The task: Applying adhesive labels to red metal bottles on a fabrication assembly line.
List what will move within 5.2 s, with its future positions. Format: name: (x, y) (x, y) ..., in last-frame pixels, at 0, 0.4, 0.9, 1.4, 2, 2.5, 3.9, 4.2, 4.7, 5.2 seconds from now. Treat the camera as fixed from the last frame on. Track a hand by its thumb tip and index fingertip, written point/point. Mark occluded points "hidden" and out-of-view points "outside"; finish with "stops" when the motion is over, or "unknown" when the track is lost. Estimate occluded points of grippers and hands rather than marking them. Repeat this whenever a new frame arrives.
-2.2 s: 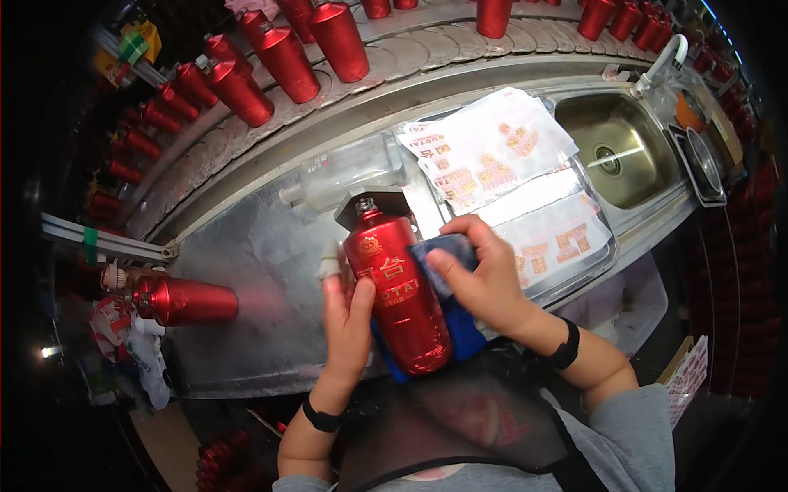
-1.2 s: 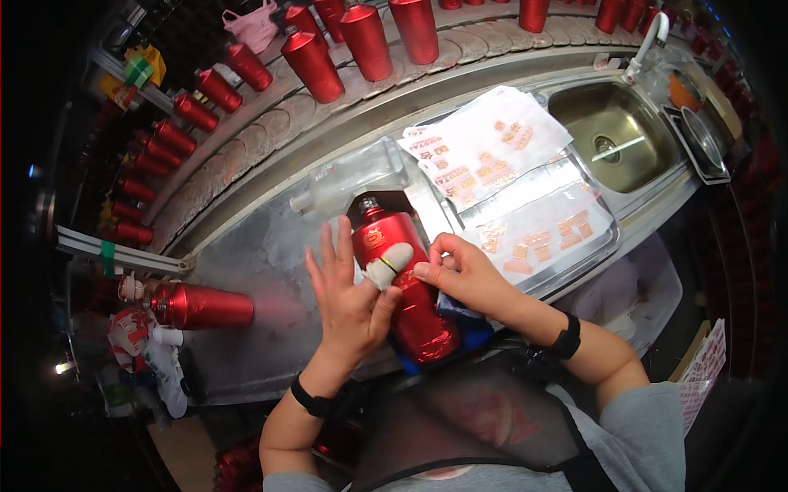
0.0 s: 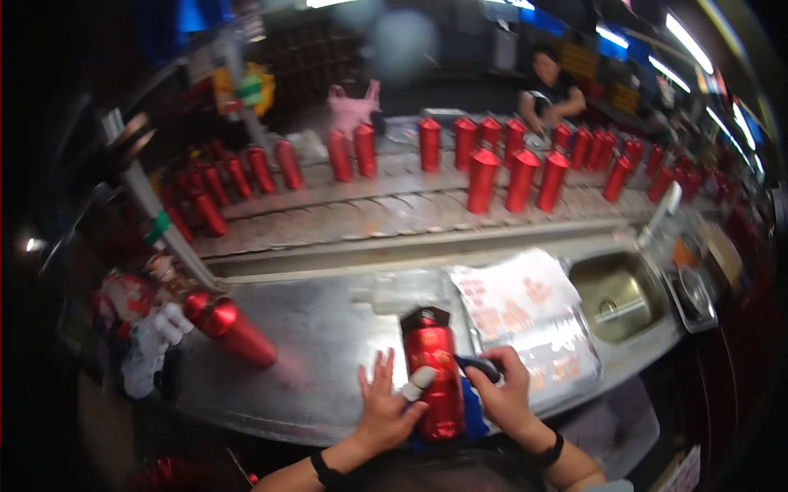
red metal bottle with gold lettering: (435, 375) (448, 375) (449, 375) (443, 374) (447, 375) stops
blue-grey squeegee pad: (478, 367) (495, 359) (474, 333) (477, 387) (516, 382) (539, 378) (484, 439) (485, 441) (486, 441) (497, 434)
small square gold label: (508, 360) (508, 360) (508, 360) (508, 360) (508, 360) (521, 363) (455, 404) stops
left hand: (428, 404)/(429, 374) (456, 380)/(463, 354) (423, 345)/(423, 340) (428, 373)/(416, 342) unknown
right hand: (476, 369)/(486, 359) (489, 364)/(500, 355) (466, 343)/(467, 335) (475, 388)/(476, 372) (545, 369)/(549, 360) (522, 359)/(527, 347) (465, 414)/(472, 415) (465, 414)/(472, 414) (465, 413)/(475, 413) (474, 401)/(483, 393)

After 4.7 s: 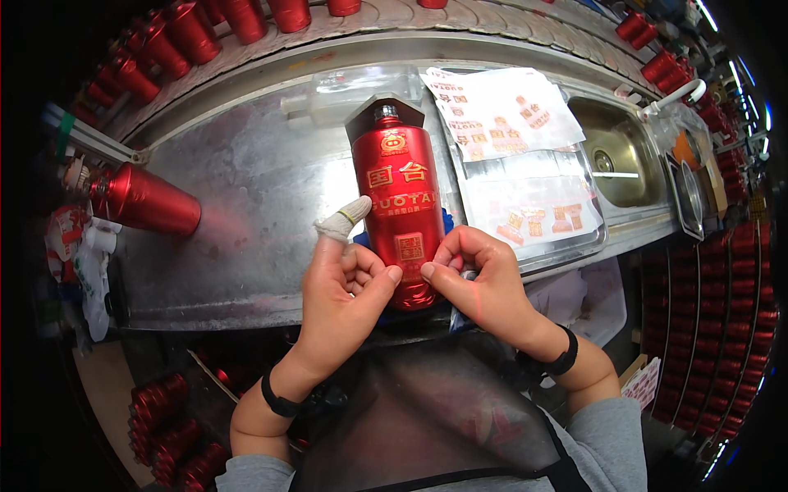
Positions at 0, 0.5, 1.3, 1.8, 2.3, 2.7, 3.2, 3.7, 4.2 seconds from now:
blue-grey squeegee pad: (461, 315) (474, 304) (459, 306) (461, 305) (477, 316) hidden hidden hidden hidden
small square gold label: (409, 250) (411, 250) (409, 249) (408, 248) (416, 250) (415, 249) (419, 250) (420, 247) (427, 254)
left hand: (394, 269)/(363, 205) (386, 269)/(355, 208) (406, 266)/(355, 190) (405, 263)/(357, 191) unknown
right hand: (427, 269)/(441, 269) (439, 250)/(451, 238) (414, 256)/(449, 232) (426, 244)/(448, 230) (427, 267)/(450, 234) (430, 256)/(453, 231) (426, 233)/(454, 223) (441, 261)/(456, 229) (438, 266)/(459, 236)

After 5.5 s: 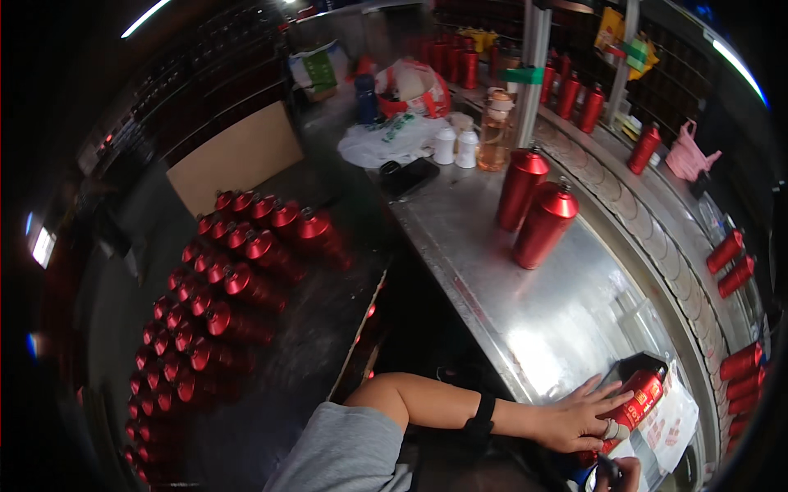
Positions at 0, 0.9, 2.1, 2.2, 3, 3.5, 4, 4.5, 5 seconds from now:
blue-grey squeegee pad: (608, 470) (598, 467) (592, 451) (593, 451) (593, 443) (594, 438) (595, 468) (613, 461) (613, 471)
left hand: (594, 445)/(619, 430) (554, 440)/(582, 429) (603, 438)/(625, 420) (603, 438)/(626, 419) (593, 437)/(620, 447) (569, 435)/(584, 425) (550, 441)/(562, 427) (583, 442)/(602, 423) (584, 458)/(599, 449)
right hand: (607, 466)/(615, 462) (602, 464)/(612, 465) (594, 448)/(601, 445) (593, 448)/(601, 445) (598, 426)/(604, 416) (594, 438)/(601, 431) (595, 465)/(610, 458) (613, 460)/(628, 453) (610, 469)/(623, 464)

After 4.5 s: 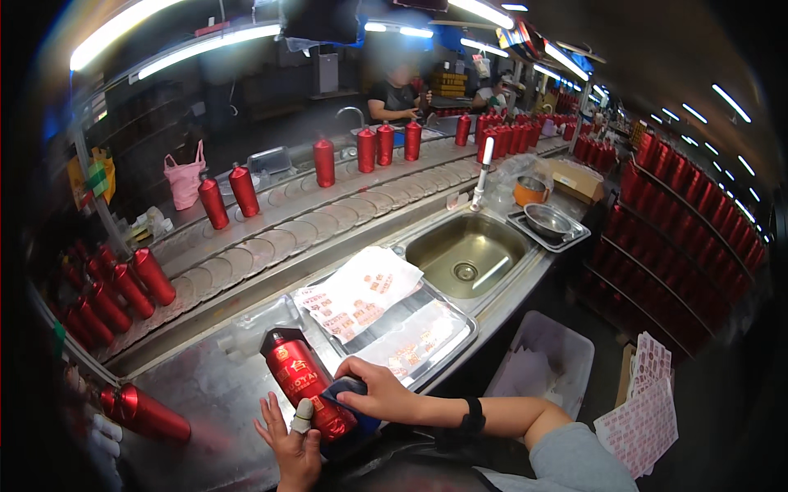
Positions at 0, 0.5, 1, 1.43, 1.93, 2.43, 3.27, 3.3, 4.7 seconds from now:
red metal bottle with gold lettering: (308, 385) (309, 384) (305, 384) (305, 384) (305, 384) (308, 384) (306, 383) (306, 383) (279, 448)
blue-grey squeegee pad: (345, 392) (362, 387) (328, 423) (342, 396) (349, 394) (352, 392) (336, 378) (339, 369) hidden
left hand: (316, 428)/(305, 403) (337, 424)/(333, 405) (327, 454)/(315, 431) (325, 452)/(317, 430) (328, 443)/(324, 426) (323, 419)/(318, 402) (319, 430)/(306, 411) (315, 422)/(304, 404) (214, 393)/(233, 396)
right hand: (342, 395)/(341, 375) (357, 393)/(357, 375) (345, 433)/(336, 430) (340, 400)/(338, 383) (344, 396)/(345, 382) (346, 393)/(347, 378) (332, 381)/(334, 369) (335, 376)/(338, 364) (324, 468)/(287, 447)

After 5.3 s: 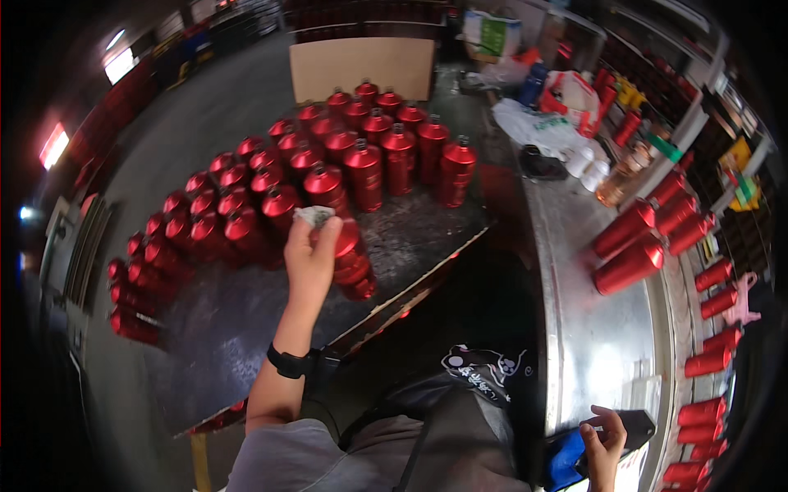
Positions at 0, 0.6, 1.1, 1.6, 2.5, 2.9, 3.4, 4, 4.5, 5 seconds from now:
red metal bottle with gold lettering: (348, 256) (203, 270) (201, 263) hidden hidden hidden hidden hidden hidden hidden
blue-grey squeegee pad: hidden hidden hidden (565, 435) (573, 389) hidden hidden hidden hidden hidden
left hand: (334, 221)/(329, 215) (175, 244)/(173, 250) (179, 236)/(176, 241) unknown
right hand: (584, 428)/(596, 410) (581, 397)/(584, 383) (573, 408)/(578, 393) (572, 402)/(566, 402) (580, 391)/(585, 378) (561, 308)/(567, 292) (536, 302)/(540, 289) (545, 298)/(543, 283) (538, 252)/(538, 254) (528, 178)/(530, 179)

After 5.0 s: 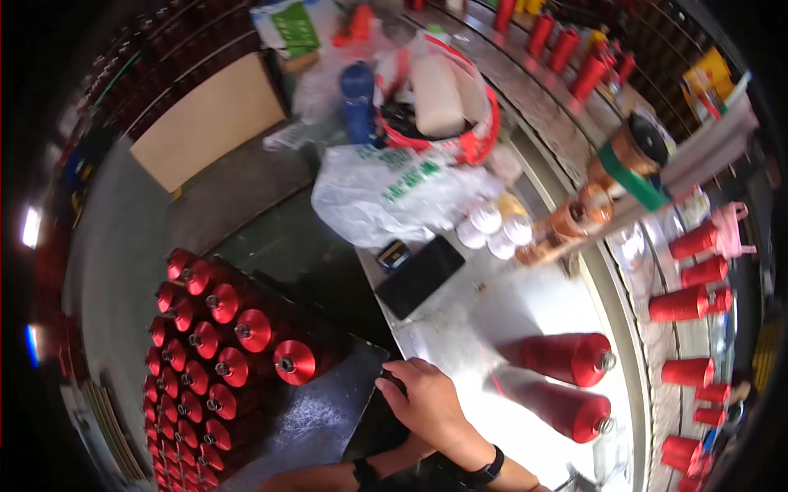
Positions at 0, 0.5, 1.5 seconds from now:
left hand: (453, 445)/(440, 413) (421, 457)/(414, 430) (449, 435)/(426, 413)
right hand: (384, 382)/(391, 368) (376, 401)/(381, 386) (401, 233)/(403, 228)

